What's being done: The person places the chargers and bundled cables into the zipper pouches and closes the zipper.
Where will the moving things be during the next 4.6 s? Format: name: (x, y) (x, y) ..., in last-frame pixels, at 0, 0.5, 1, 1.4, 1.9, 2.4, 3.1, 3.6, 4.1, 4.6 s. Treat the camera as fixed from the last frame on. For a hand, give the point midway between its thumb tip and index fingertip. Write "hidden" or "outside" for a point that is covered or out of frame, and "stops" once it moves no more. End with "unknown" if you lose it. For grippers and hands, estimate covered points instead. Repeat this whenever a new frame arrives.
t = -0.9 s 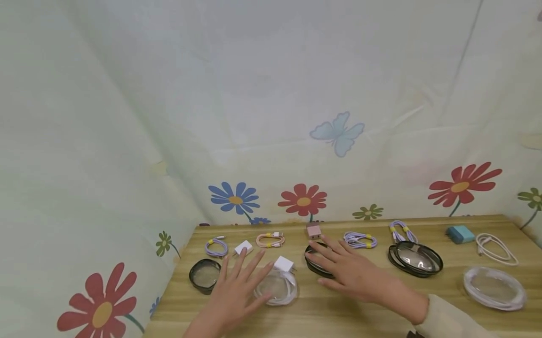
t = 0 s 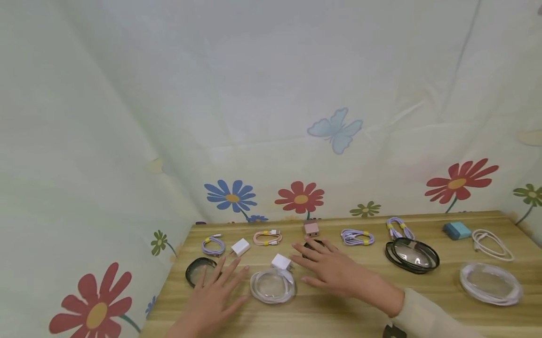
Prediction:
left hand: (245, 278) (235, 279) (224, 278) (215, 274) (211, 272) (210, 270) stops
right hand: (289, 264) (282, 268) (272, 269) (265, 270) (258, 266) (249, 262) (233, 254) (219, 247) (207, 242) (213, 253)

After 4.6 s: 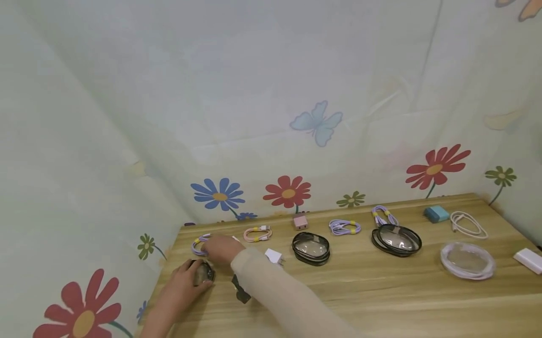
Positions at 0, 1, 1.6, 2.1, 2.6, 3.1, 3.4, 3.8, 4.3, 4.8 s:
small black-rimmed clear zipper pouch: (202, 274) (192, 276) (193, 274) (190, 278) (193, 278) (195, 277) (196, 279) (194, 285) (196, 285) (198, 280)
coiled purple cable with yellow tie: (202, 245) (206, 253) (207, 254) (206, 255) (205, 257) (206, 255) (206, 255) (204, 255) (206, 247) (209, 245)
left hand: (205, 268) (193, 280) (193, 269) (189, 280) unknown

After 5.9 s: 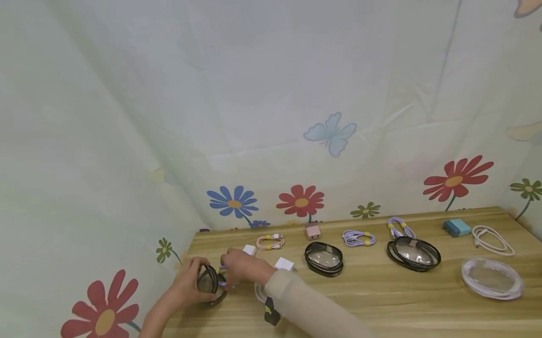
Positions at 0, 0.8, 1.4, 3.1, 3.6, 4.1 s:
coiled purple cable with yellow tie: (223, 276) (216, 283) (214, 287) hidden hidden hidden
left hand: (210, 277) (204, 275) stops
right hand: (222, 275) (212, 284) stops

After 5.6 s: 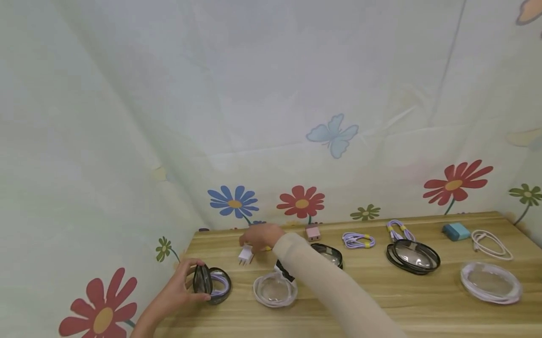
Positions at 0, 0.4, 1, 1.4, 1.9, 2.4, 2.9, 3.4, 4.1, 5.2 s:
white wall charger: (246, 253) (245, 255) (244, 257) (245, 256) (242, 253) (237, 252) (233, 256) (228, 266) (224, 276) hidden
right hand: (244, 248) (240, 256) (241, 255) (245, 255) (241, 253) (235, 254) (229, 257) (225, 266) (222, 273) (216, 275)

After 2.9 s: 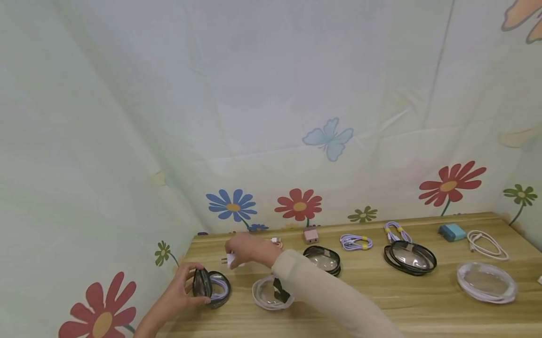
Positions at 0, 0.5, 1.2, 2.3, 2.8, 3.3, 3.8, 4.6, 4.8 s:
small black-rimmed clear zipper pouch: (210, 288) (210, 288) (209, 287) (210, 285) (215, 285) (220, 288) (221, 283) stops
white wall charger: (231, 259) (227, 269) (223, 279) hidden (212, 284) (217, 286) (218, 284) stops
left hand: (203, 279) (202, 278) (203, 278) (206, 276) (215, 275) (224, 279) stops
right hand: (228, 260) (224, 269) (221, 276) (215, 278) (219, 264) (231, 260) (232, 267) stops

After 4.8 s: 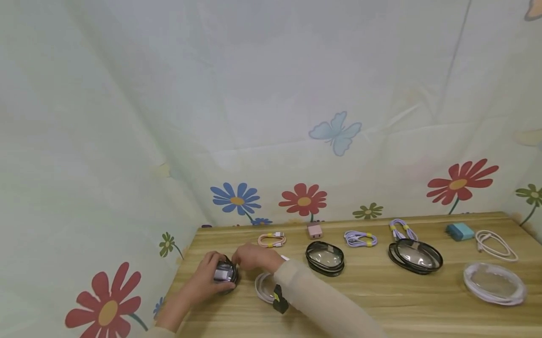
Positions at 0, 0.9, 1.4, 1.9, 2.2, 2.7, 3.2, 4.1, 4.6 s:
white wall charger: (222, 274) (221, 272) (224, 262) hidden hidden hidden hidden hidden hidden
left hand: (227, 269) (217, 269) (222, 264) (221, 262) (219, 257) (224, 263) (224, 272) stops

